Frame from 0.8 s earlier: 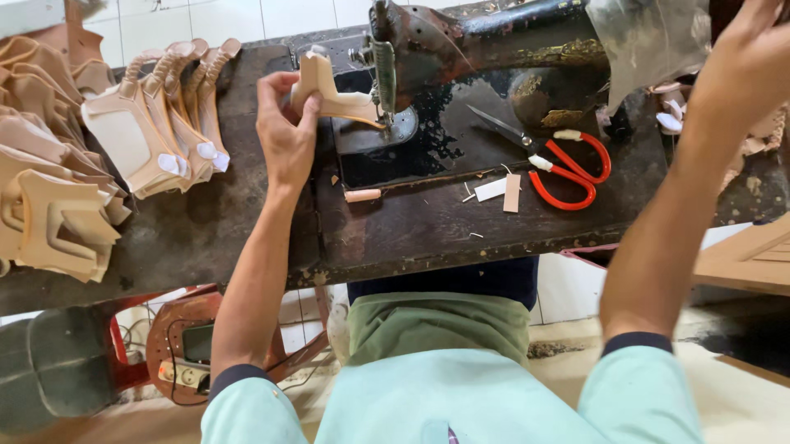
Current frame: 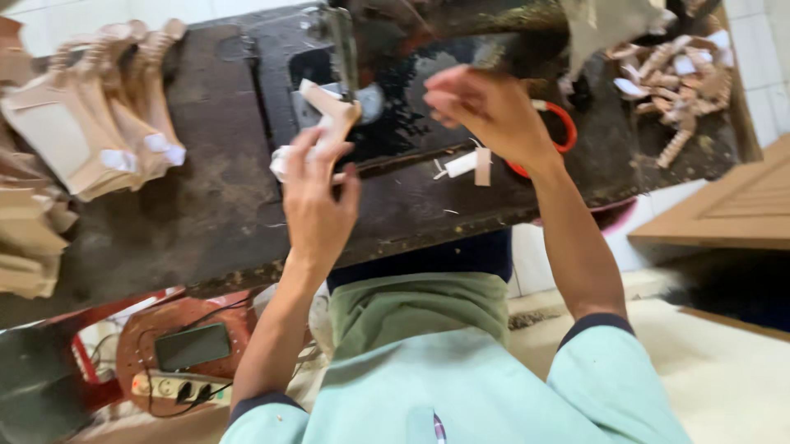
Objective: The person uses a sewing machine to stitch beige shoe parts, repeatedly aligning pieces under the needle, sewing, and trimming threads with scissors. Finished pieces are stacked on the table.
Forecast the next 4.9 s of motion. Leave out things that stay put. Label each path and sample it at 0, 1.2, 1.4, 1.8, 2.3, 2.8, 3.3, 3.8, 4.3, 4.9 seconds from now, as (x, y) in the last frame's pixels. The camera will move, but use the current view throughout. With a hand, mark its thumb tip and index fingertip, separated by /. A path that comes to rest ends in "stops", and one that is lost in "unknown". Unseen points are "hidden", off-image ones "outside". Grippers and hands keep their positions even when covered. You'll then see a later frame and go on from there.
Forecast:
red-handled scissors: (553, 128) (553, 128) (553, 128) (553, 128) (553, 128) (553, 128) (553, 128) (553, 128) (553, 128) (496, 144)
small beige strip with white back: (460, 164) (422, 142) (411, 135) (445, 169) (458, 174) stops
small beige strip: (483, 166) (462, 141) (476, 149) (485, 161) (488, 150) (489, 158) stops
ruched beige strap: hidden hidden hidden hidden hidden hidden (713, 42) (759, 8) (560, 175) (413, 125)
left hand: (350, 169)/(340, 144) (417, 153)/(412, 134) (407, 146)/(401, 127) (434, 170)/(435, 153) (447, 181)/(444, 163) (449, 180)/(444, 164) (449, 177)/(445, 161) (448, 177)/(444, 162) (509, 197)/(515, 164) (416, 147)/(413, 122)
right hand: (440, 101)/(434, 92) (460, 157)/(465, 134) (469, 159)/(479, 139) (472, 170)/(491, 151) (495, 173)/(499, 158) outside/(777, 28) (722, 30)/(726, 26) outside (590, 160)/(598, 137) (504, 183)/(513, 132)

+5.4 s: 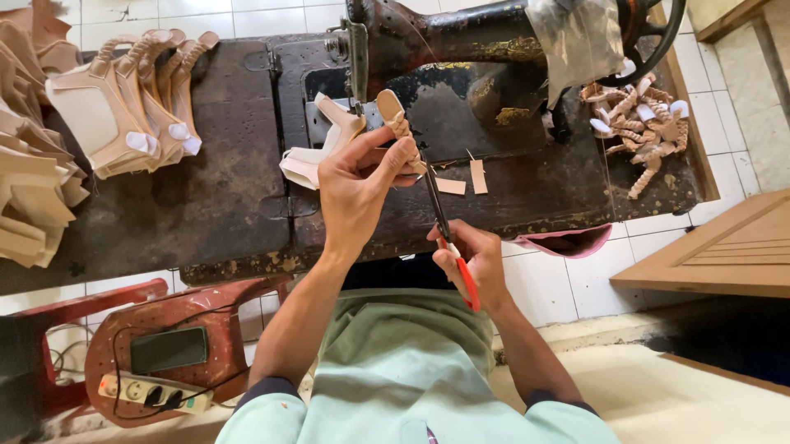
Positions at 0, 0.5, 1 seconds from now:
red-handled scissors: (449, 244) (460, 241) (495, 160)
ruched beige strap: (400, 127) (403, 133) (419, 157)
left hand: (405, 147)/(401, 126) (410, 150)/(406, 131) (408, 171)/(421, 145)
right hand: (433, 252)/(435, 240) (443, 242)/(451, 244) (494, 173)/(507, 154)

